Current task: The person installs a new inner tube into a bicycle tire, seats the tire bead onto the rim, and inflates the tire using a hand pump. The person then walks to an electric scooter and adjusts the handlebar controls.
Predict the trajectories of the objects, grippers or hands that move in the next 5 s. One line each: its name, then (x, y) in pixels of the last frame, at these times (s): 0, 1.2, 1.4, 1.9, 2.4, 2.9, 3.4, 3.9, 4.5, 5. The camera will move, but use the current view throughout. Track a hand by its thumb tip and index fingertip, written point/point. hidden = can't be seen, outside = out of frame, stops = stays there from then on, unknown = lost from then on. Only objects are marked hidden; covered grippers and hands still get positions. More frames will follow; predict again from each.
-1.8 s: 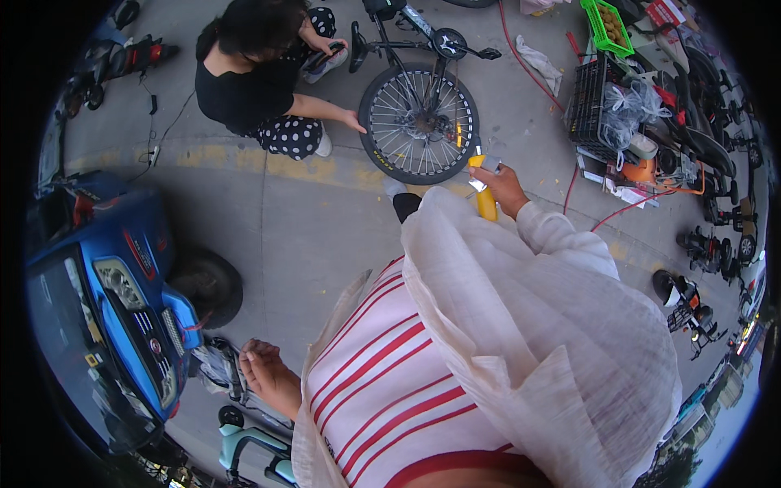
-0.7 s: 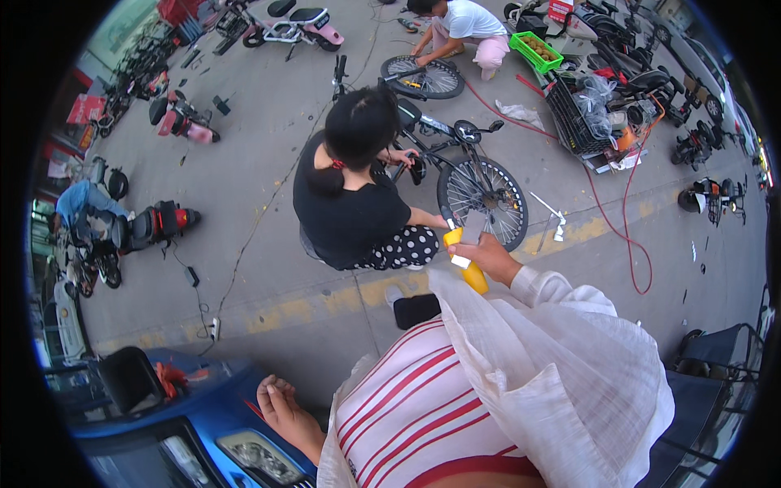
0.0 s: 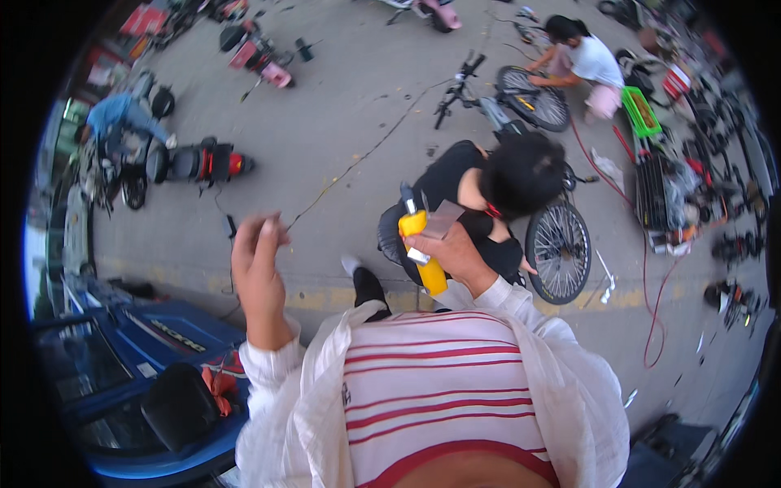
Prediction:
yellow rotary grinder tool: (422, 248) (275, 28) (278, 12) outside outside outside outside outside outside outside
silver glue tube with foil patch: (430, 238) (304, 15) outside outside outside outside (530, 2) (541, 3) outside outside
left hand: (270, 224)/(279, 218) (272, 27)/(280, 30) (274, 8)/(281, 12) outside outside outside outside outside outside outside
right hand: (408, 240)/(406, 231) (305, 20)/(308, 27) (343, 8)/(346, 13) outside outside/(461, 3) outside/(505, 4) (526, 19)/(524, 21) (540, 19)/(539, 23) outside outside

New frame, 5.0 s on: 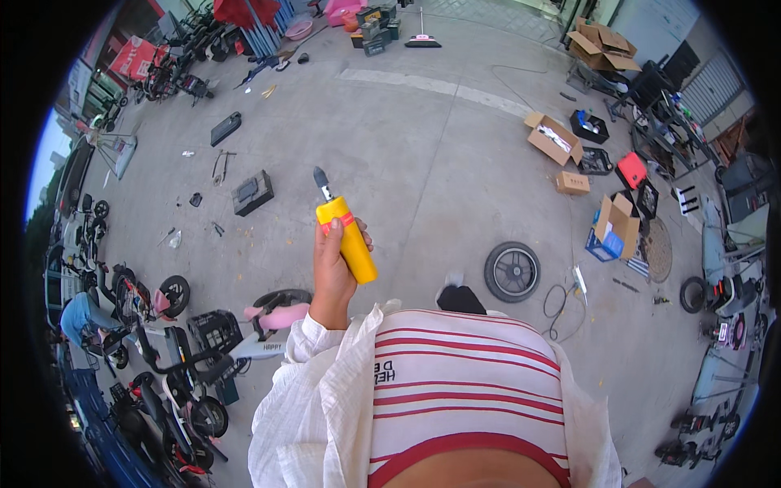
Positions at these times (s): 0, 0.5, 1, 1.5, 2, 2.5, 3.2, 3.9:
yellow rotary grinder tool: (345, 238) (354, 62) outside outside outside outside (385, 51) (351, 12)
silver glue tube with foil patch: (549, 268) (526, 135) (508, 84) (488, 42) (387, 10) (374, 4) (388, 50) (350, 11)
left hand: (334, 220)/(346, 216) (336, 77)/(339, 83) (351, 11)/(355, 16) outside/(359, 0) (348, 12)/(349, 14) (354, 9)/(355, 12) (388, 62)/(387, 66) (350, 34)/(354, 35)
right hand: (544, 349)/(548, 350) (519, 147)/(519, 149) (509, 103)/(513, 105) (487, 56)/(490, 59) (391, 17)/(392, 19) (376, 14)/(375, 17) (393, 59)/(393, 59) (358, 18)/(347, 21)

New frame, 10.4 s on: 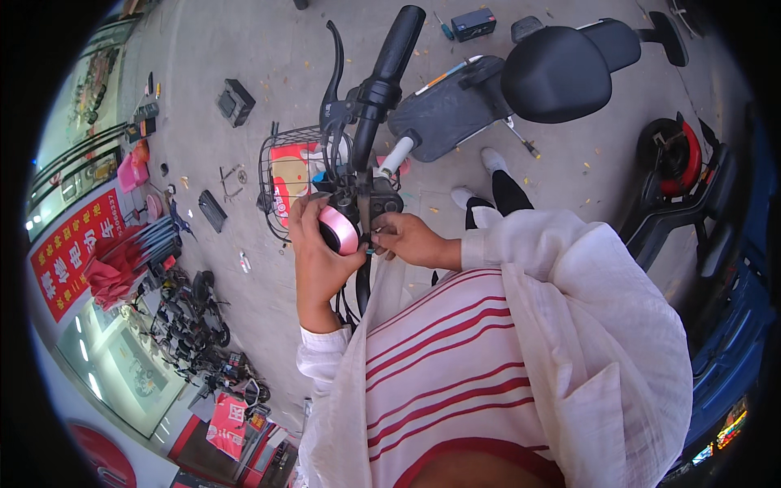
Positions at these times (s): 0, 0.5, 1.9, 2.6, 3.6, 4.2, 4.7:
pink round scooter headlight unit: (336, 231) (294, 218) (298, 209) (298, 219) (299, 216) (301, 219) (304, 212)
left hand: (358, 245)/(325, 200) (305, 240)/(279, 198) (307, 231)/(290, 209) (325, 237)/(309, 227) (321, 232)/(296, 216) (307, 231)/(287, 224) (311, 223)/(292, 215)
right hand: (375, 230)/(372, 233) (387, 213)/(381, 216) (310, 203)/(300, 200) (318, 210)/(304, 212) (308, 210)/(302, 208) (312, 206)/(309, 217) (315, 205)/(305, 204)

